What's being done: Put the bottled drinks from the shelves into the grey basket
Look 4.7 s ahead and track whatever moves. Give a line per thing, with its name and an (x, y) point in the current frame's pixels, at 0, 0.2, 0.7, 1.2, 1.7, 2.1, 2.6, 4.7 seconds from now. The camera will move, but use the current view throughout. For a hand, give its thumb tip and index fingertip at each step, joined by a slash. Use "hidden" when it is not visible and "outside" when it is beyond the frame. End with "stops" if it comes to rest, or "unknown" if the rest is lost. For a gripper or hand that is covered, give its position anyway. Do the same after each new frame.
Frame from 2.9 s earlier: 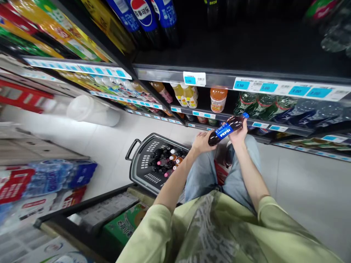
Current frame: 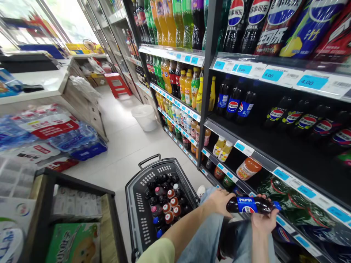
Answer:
small Pepsi bottle with blue cap: (251, 205) (250, 205) (253, 210) (245, 221) (236, 231) (227, 240) (223, 242) (159, 234)
right hand: (278, 209)/(270, 201) (275, 208)/(267, 202) (275, 209)/(267, 203) (251, 217)/(247, 203) unknown

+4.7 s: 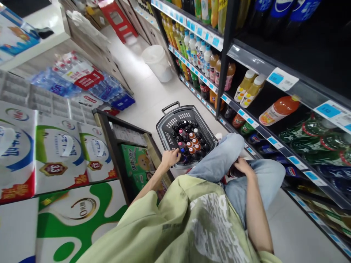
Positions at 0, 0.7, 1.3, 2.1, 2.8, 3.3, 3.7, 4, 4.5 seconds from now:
right hand: (233, 163)/(231, 159) (234, 162)/(231, 159) (231, 159)/(229, 151) (226, 156)/(227, 151) (260, 137)/(258, 139) unknown

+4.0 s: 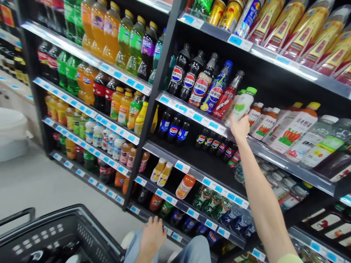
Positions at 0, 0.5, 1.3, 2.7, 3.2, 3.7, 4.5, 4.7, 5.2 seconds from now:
white bottle with green cap: (241, 106) (252, 158) (181, 236) (174, 234) (170, 236) (173, 235) (171, 236) stops
left hand: (161, 227)/(160, 222) (164, 229)/(162, 225) (171, 230)/(172, 226) (176, 220)/(171, 219) (173, 218)/(169, 215) (174, 217)/(169, 214) (172, 216)/(168, 207) (171, 216)/(168, 208) (169, 213)/(168, 209)
right hand: (231, 115)/(241, 115) (234, 160)/(242, 154) (175, 242)/(178, 235) (169, 252)/(177, 238) (167, 251)/(169, 239) unknown

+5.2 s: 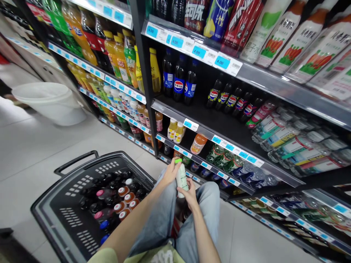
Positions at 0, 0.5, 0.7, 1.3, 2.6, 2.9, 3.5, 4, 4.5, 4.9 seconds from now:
right hand: (177, 188)/(183, 180) (180, 186)/(181, 182) (183, 185)/(180, 182) (177, 186)/(180, 181) (185, 181)/(182, 181) (185, 181)/(181, 182) (186, 180)/(180, 184) (185, 181)/(180, 183) (180, 184)/(179, 185) (182, 184)/(176, 187)

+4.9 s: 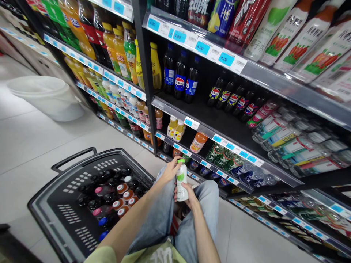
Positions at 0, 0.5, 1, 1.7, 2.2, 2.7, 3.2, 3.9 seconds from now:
white bottle with green cap: (182, 180) (180, 182) (181, 182) (184, 184) (184, 184) (177, 198) (94, 200) (126, 208)
left hand: (182, 162)/(183, 159) (182, 163)/(182, 160) (183, 163)/(182, 160) (184, 165)/(184, 164) (184, 165)/(184, 166) (171, 180)/(168, 182) (68, 203)/(61, 212) (124, 208)/(119, 208)
right hand: (181, 183)/(176, 185) (175, 186)/(177, 183) (176, 184)/(179, 180) (187, 179)/(181, 186) (190, 177)/(179, 185) (185, 183)/(171, 199) (186, 183)/(179, 188) (181, 190)/(179, 190)

